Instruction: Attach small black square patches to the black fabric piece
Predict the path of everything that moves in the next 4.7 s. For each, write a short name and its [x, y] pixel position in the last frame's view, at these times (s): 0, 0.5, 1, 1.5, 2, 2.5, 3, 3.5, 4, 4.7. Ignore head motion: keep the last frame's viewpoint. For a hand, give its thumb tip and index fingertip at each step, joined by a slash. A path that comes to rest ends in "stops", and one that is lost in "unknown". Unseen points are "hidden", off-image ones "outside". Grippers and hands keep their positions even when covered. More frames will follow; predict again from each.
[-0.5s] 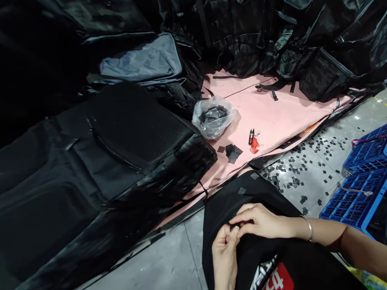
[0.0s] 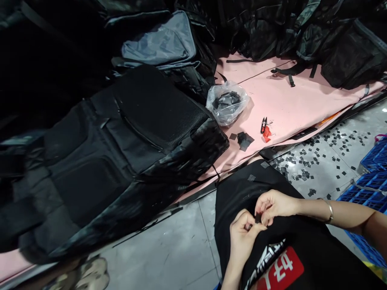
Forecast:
small black square patch: [258, 218] [257, 218] [261, 228] [255, 226] [256, 227] [257, 226] [272, 248] [250, 220] [244, 213] [246, 215]
left hand: [263, 223]/[252, 234] [263, 220]/[253, 231] [261, 229]/[255, 242] [250, 229]/[250, 245] [254, 227]/[251, 241] [255, 224]/[255, 239] [272, 257]/[264, 269] [242, 225]/[248, 229] unknown
right hand: [261, 225]/[257, 216] [262, 219]/[263, 228] [266, 227]/[270, 235] [256, 229]/[265, 238] [255, 229]/[268, 231] [258, 229]/[266, 232] [279, 263]/[286, 252] [255, 215]/[259, 222] [249, 214]/[250, 216] [251, 215]/[251, 220]

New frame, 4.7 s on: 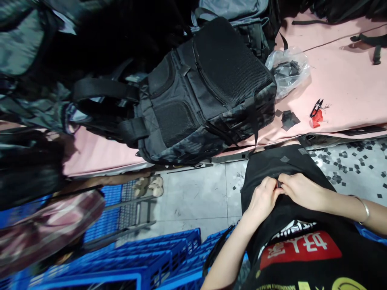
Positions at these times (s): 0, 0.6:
left hand: [281, 189]/[277, 192] [269, 189]/[269, 198]

